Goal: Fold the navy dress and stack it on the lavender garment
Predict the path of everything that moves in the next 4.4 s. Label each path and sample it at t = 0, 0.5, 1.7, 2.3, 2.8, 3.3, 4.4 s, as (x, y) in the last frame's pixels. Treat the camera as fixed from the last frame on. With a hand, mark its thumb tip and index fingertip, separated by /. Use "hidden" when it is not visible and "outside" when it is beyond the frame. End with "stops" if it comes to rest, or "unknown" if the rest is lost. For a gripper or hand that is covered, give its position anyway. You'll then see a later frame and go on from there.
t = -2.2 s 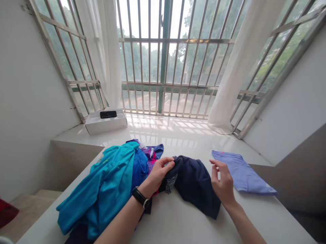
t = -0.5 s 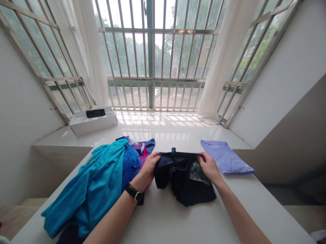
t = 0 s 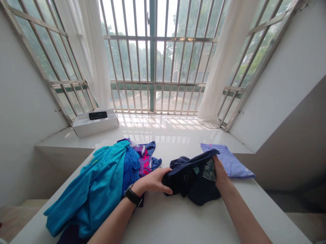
navy dress: (194, 178) (193, 181) (191, 189) (186, 196) (192, 192) (185, 199) (179, 200)
left hand: (173, 195)/(177, 174) (170, 207)/(177, 189) (171, 194)/(176, 189) (163, 166)/(163, 158) (153, 151)/(151, 146) (159, 169)/(158, 161) (176, 152)/(171, 145)
right hand: (209, 152)/(205, 157) (208, 152)/(203, 157) (197, 171)/(195, 172) (203, 159)/(203, 157) (219, 151)/(218, 150) (200, 163)/(199, 161) (190, 170)/(192, 160)

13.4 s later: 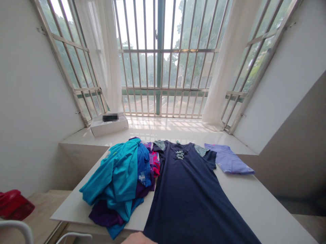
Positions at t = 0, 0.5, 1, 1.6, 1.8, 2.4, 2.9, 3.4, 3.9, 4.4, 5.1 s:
navy dress: (188, 196) (186, 194) (184, 186) (181, 180) (181, 176) (181, 173) (182, 174) (182, 178) (184, 187) stops

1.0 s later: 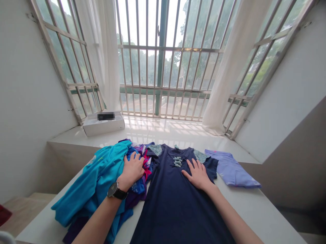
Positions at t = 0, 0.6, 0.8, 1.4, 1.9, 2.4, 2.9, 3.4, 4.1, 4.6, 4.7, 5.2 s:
navy dress: (181, 198) (178, 191) (179, 186) (178, 183) (179, 184) (179, 189) (181, 199) (182, 202) (182, 200) (184, 197) stops
left hand: (141, 167)/(144, 161) (159, 150)/(150, 149) (151, 158)/(151, 150) (153, 148)/(158, 147) (147, 149)/(152, 146) (167, 150)/(165, 147) (176, 161)/(172, 153) stops

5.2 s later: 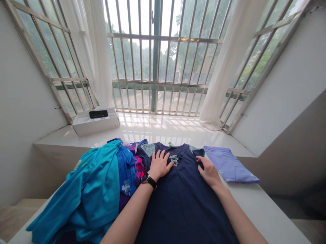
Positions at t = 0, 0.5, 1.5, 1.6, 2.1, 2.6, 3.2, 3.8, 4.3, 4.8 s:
left hand: (174, 162)/(169, 153) (172, 162)/(169, 154) (147, 152)/(143, 151) (147, 155)/(144, 151) (145, 154)/(145, 149) (160, 156)/(165, 152) (150, 152)/(153, 150) (153, 153)/(153, 148) (154, 154)/(153, 146) (152, 151)/(154, 141)
right hand: (200, 165)/(196, 158) (199, 162)/(199, 157) (192, 165)/(193, 157) stops

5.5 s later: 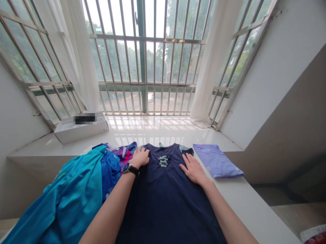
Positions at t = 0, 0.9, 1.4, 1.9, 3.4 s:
left hand: (147, 156)/(149, 150) (144, 149)/(144, 150) (151, 156)/(150, 151) (151, 157)/(149, 150) (154, 159)/(148, 150)

